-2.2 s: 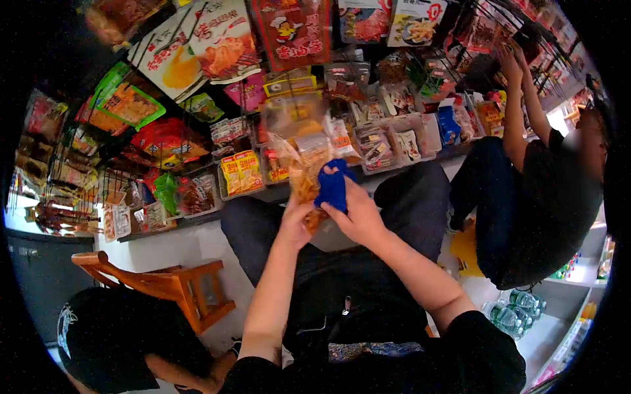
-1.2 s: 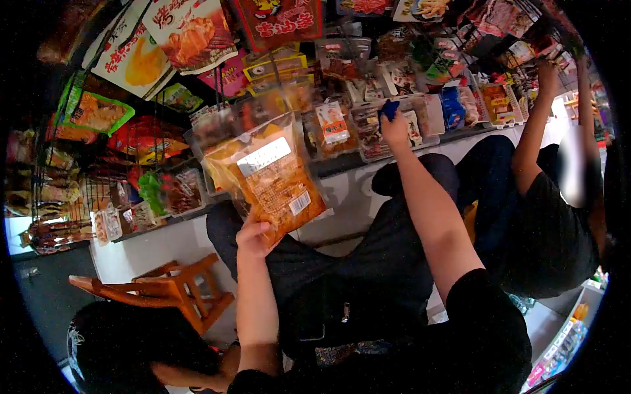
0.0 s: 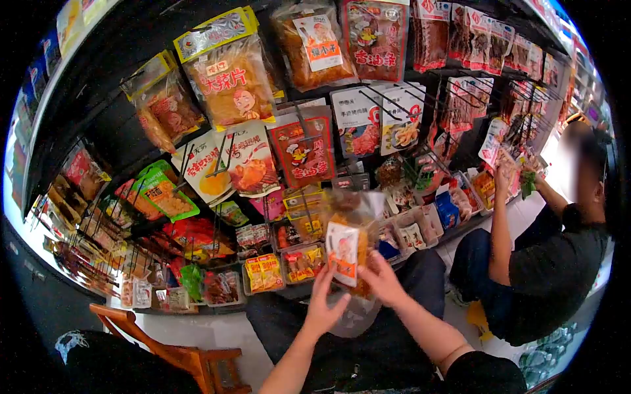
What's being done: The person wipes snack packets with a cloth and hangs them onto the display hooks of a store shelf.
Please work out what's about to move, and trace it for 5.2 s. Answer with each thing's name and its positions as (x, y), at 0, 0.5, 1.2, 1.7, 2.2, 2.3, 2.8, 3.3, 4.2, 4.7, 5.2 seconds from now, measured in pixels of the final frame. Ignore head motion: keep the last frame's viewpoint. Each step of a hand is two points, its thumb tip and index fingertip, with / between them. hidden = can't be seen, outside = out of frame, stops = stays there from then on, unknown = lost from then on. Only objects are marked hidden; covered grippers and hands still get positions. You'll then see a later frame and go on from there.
clear snack packet with orange and white label: (349, 246) (357, 225) (361, 204) (353, 73) (341, 45) (339, 43) (328, 47) (315, 45) hidden hidden hidden
left hand: (345, 295)/(326, 266) (335, 258)/(332, 243) (344, 234)/(331, 213) (333, 90)/(319, 81) (318, 45)/(313, 44) (315, 43)/(312, 42) (309, 54)/(302, 58) (304, 50)/(291, 55) (313, 87)/(321, 89) (331, 304)/(326, 304) (338, 288)/(336, 286)
right hand: (358, 269)/(361, 250) (385, 245)/(383, 235) (398, 232)/(397, 205) (397, 92)/(402, 62) (376, 49)/(380, 28) (375, 47)/(379, 27) (355, 50)/(364, 32) (337, 48)/(346, 31) (390, 116)/(390, 106) (377, 283)/(378, 280) (364, 274)/(366, 268)

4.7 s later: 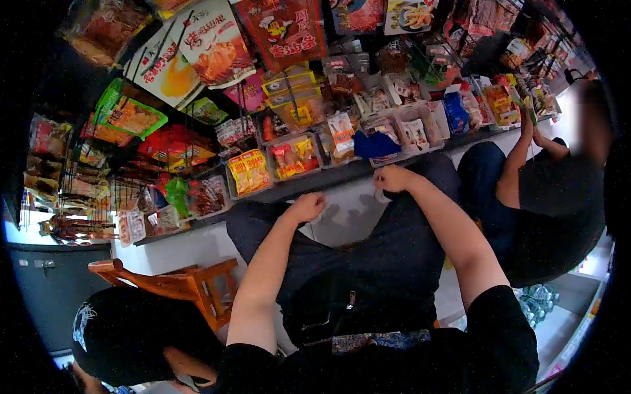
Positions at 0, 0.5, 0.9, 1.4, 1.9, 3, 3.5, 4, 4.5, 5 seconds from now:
blue cloth: (375, 145) (375, 145) (375, 145) (375, 145) (375, 145) (375, 145) (375, 145) (387, 141) (379, 125) (413, 138)
clear snack packet with orange and white label: (341, 135) (341, 135) (341, 135) (340, 131) (344, 147) (338, 174) (345, 167) (348, 170) (344, 170) (347, 165)
left hand: (324, 208)/(318, 207) (331, 188)/(328, 186) (337, 157)/(331, 155) (337, 140)/(325, 140) (337, 158)/(332, 163) (336, 188)/(336, 182) (341, 183)/(343, 178) (327, 172)/(341, 180) (323, 174)/(340, 179) (328, 172)/(345, 172)
right hand: (376, 185)/(377, 181) (361, 172)/(363, 165) (349, 151)/(354, 136) (356, 150)/(357, 137) (373, 144)/(376, 135) (352, 170)/(349, 168) (370, 164)/(374, 159) (367, 158)/(367, 148) (379, 129)/(386, 127) (443, 132)/(432, 118)

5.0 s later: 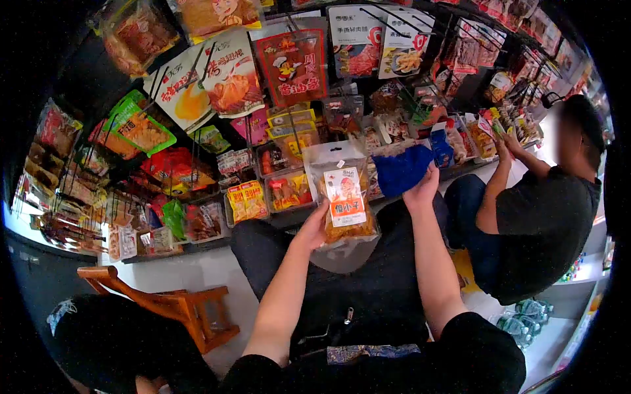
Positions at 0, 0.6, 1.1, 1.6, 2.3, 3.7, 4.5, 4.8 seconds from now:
blue cloth: (401, 169) (334, 210) (330, 196) (330, 192) (330, 219) (333, 189) (328, 190) (329, 184)
clear snack packet with orange and white label: (342, 195) (330, 178) (323, 185) (319, 188) (325, 186) (339, 228) (341, 240) (340, 235)
left hand: (326, 199)/(340, 201) (316, 212)/(332, 205) (308, 209)/(331, 201) (303, 206)/(330, 200) (303, 206)/(328, 198) (300, 205)/(328, 196) stops
right hand: (427, 163)/(417, 152) (329, 238)/(331, 209) (332, 222)/(341, 187) (331, 214)/(340, 181) (320, 247)/(317, 219) (316, 201)/(318, 180) (305, 204)/(305, 186) (318, 184)/(322, 175)

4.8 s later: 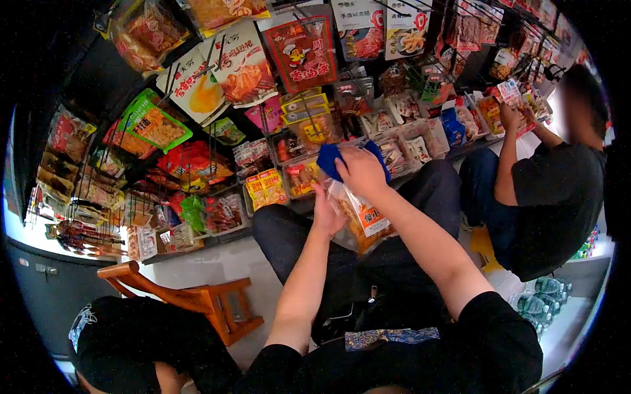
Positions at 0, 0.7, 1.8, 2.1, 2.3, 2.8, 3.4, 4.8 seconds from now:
blue cloth: (347, 161) (348, 155) (385, 150) (359, 165) (359, 177) (362, 191) (354, 196) (349, 207)
clear snack packet with orange and white label: (362, 210) (360, 204) (356, 199) (354, 200) (349, 202) (345, 201) (342, 194) (344, 183)
left hand: (316, 182)/(345, 173) (344, 197)/(349, 178) (338, 195)/(338, 168) (335, 189)/(342, 173) (333, 191)/(338, 173) (326, 185)/(332, 169) (310, 181)/(334, 174) (319, 183)/(342, 171)
right hand: (337, 161)/(340, 152) (353, 156)/(358, 157) (392, 139)/(384, 143) (363, 183)/(366, 166) (363, 193)/(368, 174) (359, 216)/(360, 195) (343, 228)/(336, 205) (343, 233)/(337, 212)

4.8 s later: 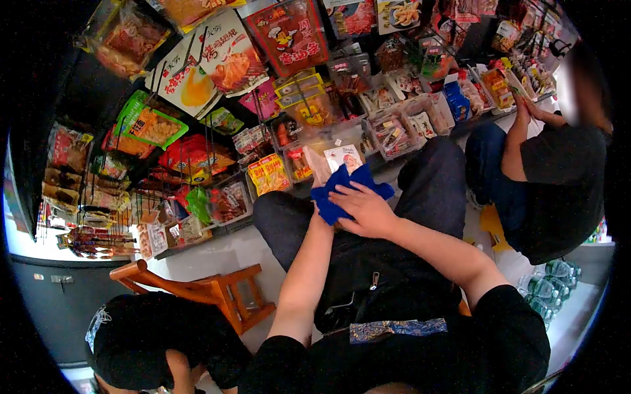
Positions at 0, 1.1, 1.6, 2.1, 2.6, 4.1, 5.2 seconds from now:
blue cloth: (347, 191) (340, 190) (345, 167) (367, 149) (376, 140) (386, 141) (372, 166)
clear snack packet with orange and white label: (341, 165) (328, 157) (321, 160) (339, 162) (339, 164) (349, 167) (334, 159)
left hand: (315, 167)/(338, 153) (300, 167)/(325, 151) (297, 168)/(322, 152) (312, 166)/(332, 153) (308, 167)/(331, 153) (325, 172)/(336, 164) (315, 166)/(329, 156)
right hand: (342, 219)/(334, 197) (335, 218)/(327, 193) (350, 178)/(354, 165) (364, 138)/(360, 144) (382, 126)/(373, 133) (384, 122)/(376, 131) (364, 159)/(365, 158)

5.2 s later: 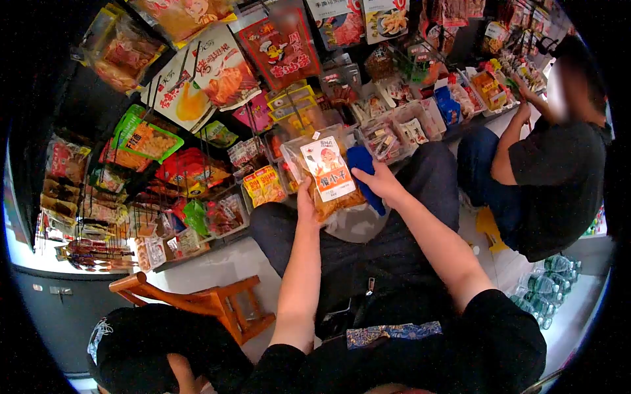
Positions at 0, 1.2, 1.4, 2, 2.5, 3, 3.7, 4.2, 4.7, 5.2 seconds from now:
blue cloth: (364, 174) (373, 177) (370, 181) (369, 182) (374, 176) (383, 165) (374, 177) (368, 188) (378, 171) (373, 179)
clear snack packet with orange and white label: (326, 169) (338, 175) (335, 175) (327, 170) (341, 175) (349, 179) (340, 178) (317, 169) (319, 161) (321, 159)
left hand: (308, 177)/(321, 167) (320, 179)/(329, 172) (316, 179)/(327, 171) (310, 177)/(322, 170) (323, 179)/(331, 173) (329, 180)/(335, 177) (323, 180)/(331, 172) (303, 176)/(316, 167) (324, 179)/(330, 169) (342, 183)/(333, 167)
right hand: (356, 168)/(357, 167) (363, 169)/(360, 168) (359, 177)/(355, 177) (357, 180)/(356, 180) (363, 167)/(364, 165) (376, 152)/(371, 153) (362, 166)/(359, 167) (355, 188)/(357, 190) (367, 164)/(367, 166) (373, 159)/(363, 166)

